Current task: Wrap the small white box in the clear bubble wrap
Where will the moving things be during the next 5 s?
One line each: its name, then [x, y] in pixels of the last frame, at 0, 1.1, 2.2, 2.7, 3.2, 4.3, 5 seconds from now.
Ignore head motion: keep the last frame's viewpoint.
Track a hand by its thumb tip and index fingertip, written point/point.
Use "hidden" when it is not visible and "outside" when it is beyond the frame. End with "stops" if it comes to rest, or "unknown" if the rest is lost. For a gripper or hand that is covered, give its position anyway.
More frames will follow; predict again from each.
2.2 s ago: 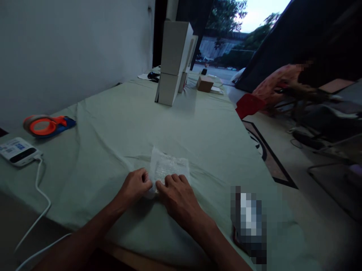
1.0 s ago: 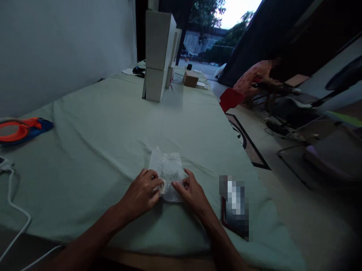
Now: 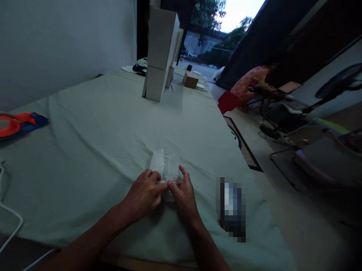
clear bubble wrap sheet: [165, 174] [160, 170] [161, 171] [161, 176] [159, 194] [161, 178] [160, 183]
left hand: [156, 190]/[167, 189] [155, 190]/[164, 169] [158, 186]/[164, 180] [157, 186]/[162, 180] [152, 188]/[156, 183] [163, 191]/[155, 163] [158, 187]/[154, 162]
right hand: [170, 179]/[178, 166] [164, 193]/[165, 171] [165, 168]/[170, 160] [161, 169]/[161, 168] [168, 203]/[159, 187] [159, 188]/[160, 177] [162, 188]/[166, 170]

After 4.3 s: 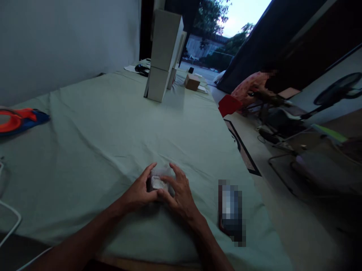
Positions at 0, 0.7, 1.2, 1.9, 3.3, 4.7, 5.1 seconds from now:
clear bubble wrap sheet: [161, 179] [160, 183] [160, 184] [157, 184] [158, 185] [157, 187] [155, 187]
left hand: [162, 191]/[155, 163] [157, 187]/[153, 162] [157, 187]/[154, 163] [158, 183]/[158, 166] [153, 184]/[156, 168] stops
right hand: [158, 188]/[160, 178] [161, 189]/[166, 171] [164, 185]/[167, 172] [163, 181]/[159, 184] [159, 196]/[162, 179] [162, 196]/[162, 182] [163, 182]/[162, 177]

